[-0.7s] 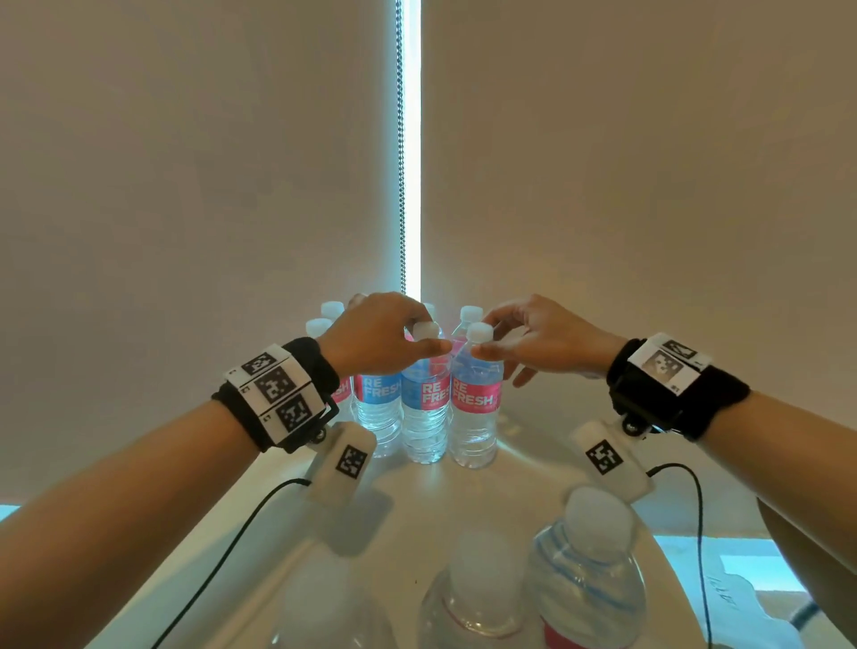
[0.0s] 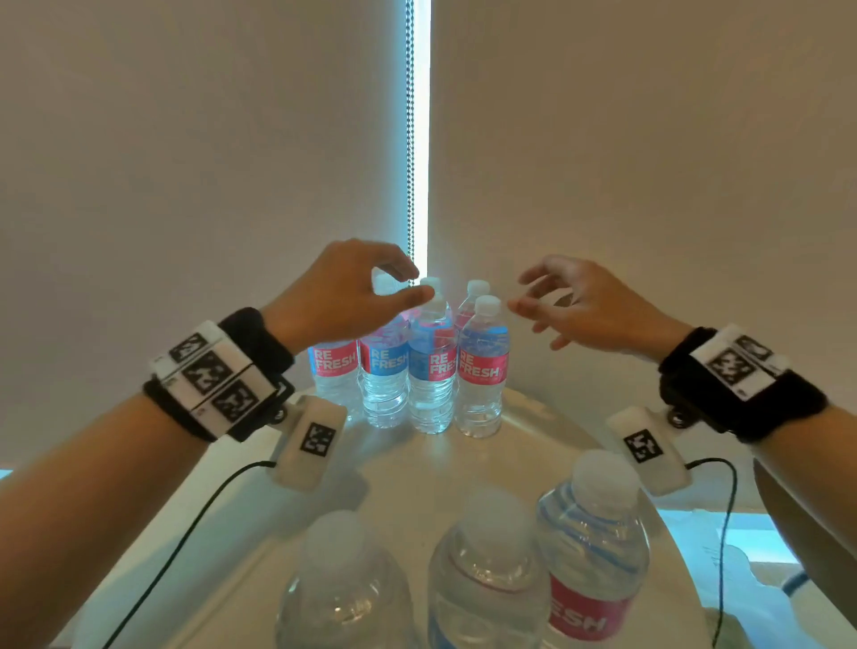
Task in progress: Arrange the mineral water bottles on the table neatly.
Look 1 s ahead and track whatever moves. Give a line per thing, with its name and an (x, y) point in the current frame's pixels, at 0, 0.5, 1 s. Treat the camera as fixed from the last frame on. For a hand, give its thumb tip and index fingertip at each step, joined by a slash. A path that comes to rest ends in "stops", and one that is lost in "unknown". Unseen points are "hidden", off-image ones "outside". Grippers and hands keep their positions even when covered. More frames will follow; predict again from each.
water bottle with pink and blue label: (589, 569) (589, 569) (572, 545)
left hand: (431, 286)/(417, 278) (314, 630)/(343, 548) outside/(409, 541)
right hand: (510, 303)/(518, 288) (681, 558)/(627, 382) (598, 626)/(563, 443)

